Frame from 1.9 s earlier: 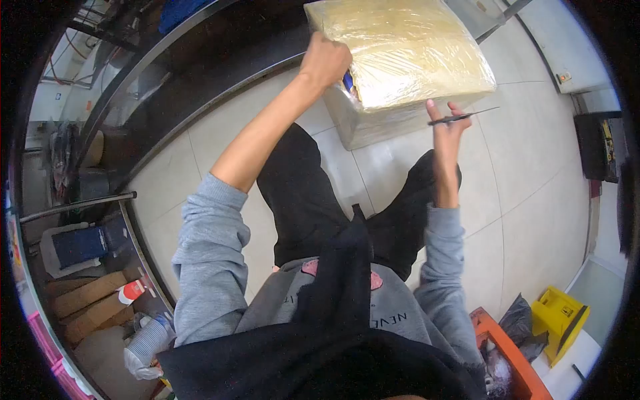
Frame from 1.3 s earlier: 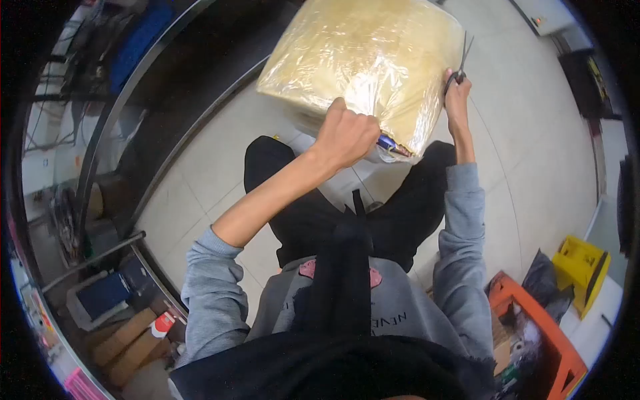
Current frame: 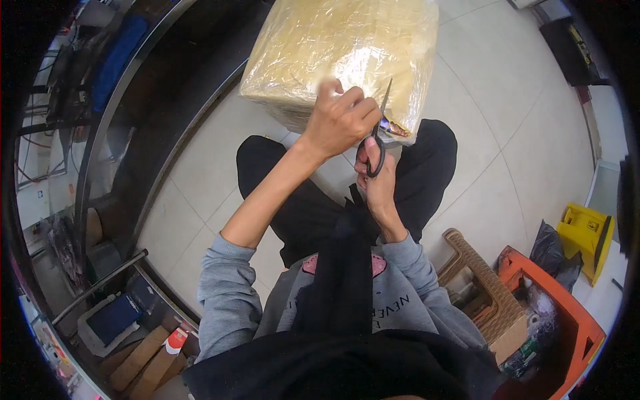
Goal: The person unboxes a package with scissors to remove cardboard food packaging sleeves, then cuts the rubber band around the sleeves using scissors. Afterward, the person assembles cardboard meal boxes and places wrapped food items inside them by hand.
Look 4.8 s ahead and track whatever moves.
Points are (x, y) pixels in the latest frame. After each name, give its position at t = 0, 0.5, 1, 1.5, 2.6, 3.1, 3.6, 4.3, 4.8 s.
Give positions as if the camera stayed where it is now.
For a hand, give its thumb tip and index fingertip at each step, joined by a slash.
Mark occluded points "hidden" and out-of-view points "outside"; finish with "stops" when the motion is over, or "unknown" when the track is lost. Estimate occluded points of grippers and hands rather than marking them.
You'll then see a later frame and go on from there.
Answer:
black-handled scissors: (378, 125) (376, 122) (386, 104) (383, 88) (374, 66) (482, 61) (439, 65) (455, 91) (450, 86)
bundle of blue printed cardboard food sleeves: (393, 128) (393, 128) (393, 128) (393, 128) (393, 128) (393, 128) (393, 128) (393, 128) (394, 94)
left hand: (371, 116)/(366, 119) (367, 114)/(366, 114) (369, 92)/(366, 84) (368, 89)/(359, 92) (361, 84)/(354, 85) (354, 85)/(344, 88) (362, 83)/(348, 92) (412, 135)/(411, 119) (401, 161)/(401, 160)
right hand: (371, 137)/(360, 161) (374, 130)/(363, 154) (399, 107)/(379, 131) (389, 86)/(371, 117) (377, 77)/(379, 59) (467, 64)/(462, 61) (402, 80)/(444, 66) (434, 101)/(436, 97) (439, 89)/(437, 93)

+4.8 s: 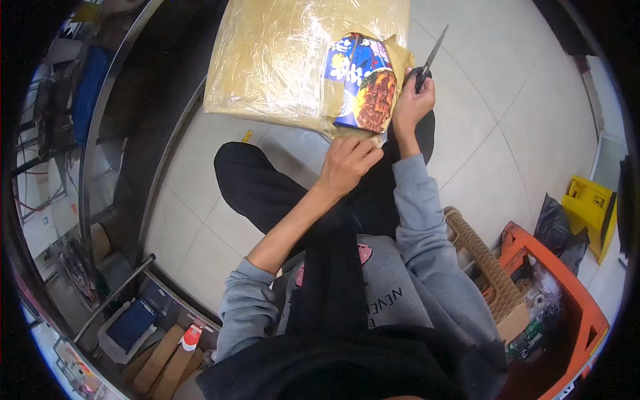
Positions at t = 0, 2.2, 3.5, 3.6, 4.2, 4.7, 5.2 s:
black-handled scissors: (426, 67) hidden (430, 139) (429, 140) (424, 144) (420, 147) (406, 171)
large package wrapped in tan paper and plastic film: (308, 58) hidden (327, 76) (331, 74) (354, 79) (347, 83) (321, 90)
bundle of blue printed cardboard food sleeves: (361, 84) (341, 97) (332, 78) (333, 76) (341, 79) (343, 82) (355, 93)

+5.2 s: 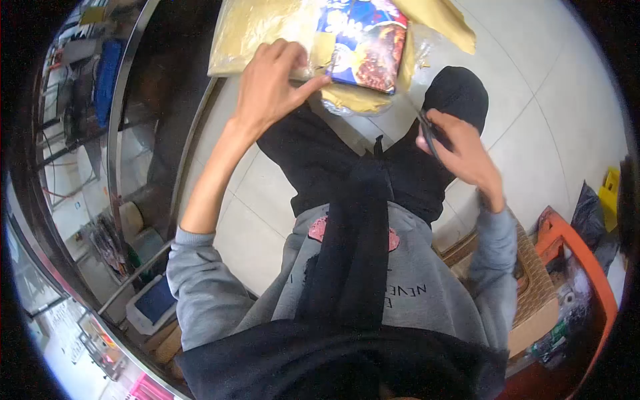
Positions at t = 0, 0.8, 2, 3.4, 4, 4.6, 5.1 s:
black-handled scissors: (422, 118) (393, 107) (326, 55) (286, 55) (273, 56) (285, 70) (306, 59)
large package wrapped in tan paper and plastic film: (312, 35) (300, 49) (299, 15) (300, 9) (283, 12) (293, 13) (301, 14)
left hand: (319, 75)/(300, 56) (289, 81)/(320, 59) (283, 43)/(302, 41) (258, 45)/(263, 39) (235, 18)/(239, 17) (255, 65)/(236, 2) (249, 49)/(246, 23)
right hand: (420, 135)/(433, 130) (400, 142)/(435, 119) (343, 62)/(360, 49) (285, 76)/(327, 46) (274, 77)/(311, 42) (293, 101)/(330, 60) (310, 88)/(351, 53)

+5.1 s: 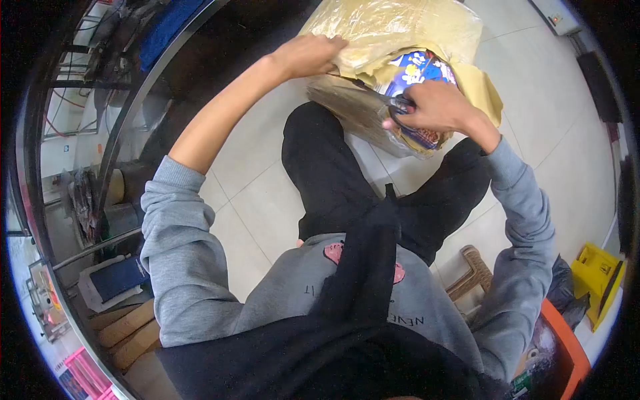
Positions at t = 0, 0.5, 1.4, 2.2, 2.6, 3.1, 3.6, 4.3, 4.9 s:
black-handled scissors: (388, 100) (367, 87) (365, 119) (348, 83) (333, 77) (319, 72) (314, 68) (306, 69) (312, 63)
large package wrapped in tan paper and plastic film: (388, 60) (392, 60) (392, 60) (391, 58) (389, 58) (391, 57) (388, 56) (388, 54) (393, 45)
left hand: (333, 68)/(339, 44) (330, 42)/(332, 42) (319, 64)/(336, 37) (320, 42)/(321, 37) (317, 42)/(312, 42) (317, 40)/(317, 36) (317, 38)/(315, 34) (309, 54)/(306, 20) (296, 37)/(292, 36)
right hand: (389, 125)/(420, 109) (363, 108)/(407, 95) (362, 141)/(400, 125) (346, 100)/(386, 89) (331, 90)/(362, 78) (324, 83)/(346, 74) (319, 80)/(337, 71) (302, 83)/(322, 66) (311, 77)/(332, 66)

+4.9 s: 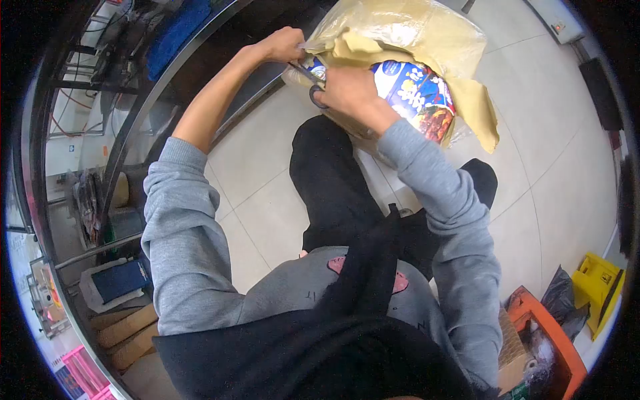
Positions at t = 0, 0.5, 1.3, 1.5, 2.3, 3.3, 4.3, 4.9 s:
black-handled scissors: (316, 81) (328, 103) (287, 91) (280, 107) (284, 127) (435, 161) (402, 106) (422, 131)
large package wrapped in tan paper and plastic film: (395, 62) (392, 56) (392, 65) (392, 69) (387, 76) (382, 70) stops
bundle of blue printed cardboard food sleeves: (415, 100) (415, 100) (415, 100) (415, 100) (415, 100) (415, 100) (400, 107) (406, 112)
left hand: (300, 54)/(297, 52) (295, 61)/(298, 49) (294, 52)/(298, 47) (303, 48)/(300, 51) (288, 58)/(290, 62) (362, 156)/(361, 143) (398, 153)/(395, 142) (388, 121)/(388, 113)
right hand: (314, 95)/(335, 83) (342, 108)/(343, 107) (306, 91)/(306, 91) (302, 108)/(304, 109) (303, 126)/(303, 126) (418, 160)/(440, 142) (393, 125)/(401, 75) (411, 143)/(426, 105)

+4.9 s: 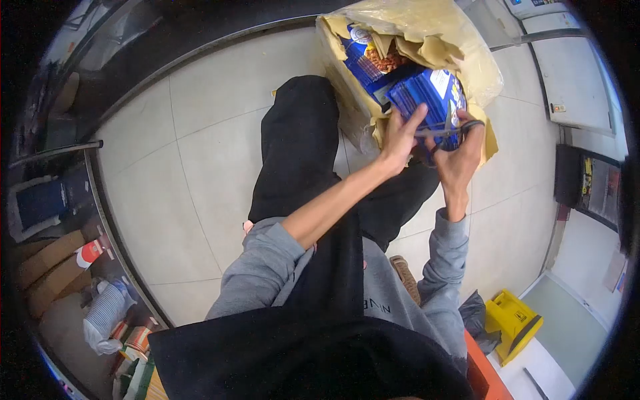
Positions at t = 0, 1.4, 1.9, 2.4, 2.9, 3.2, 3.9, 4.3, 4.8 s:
black-handled scissors: (448, 131) (571, 249) hidden hidden hidden hidden hidden hidden hidden
bundle of blue printed cardboard food sleeves: (430, 108) (555, 191) hidden hidden hidden hidden hidden hidden hidden
left hand: (424, 108)/(418, 101) (577, 224)/(540, 123) unknown
right hand: (431, 136)/(464, 113) (548, 253)/(546, 216) unknown

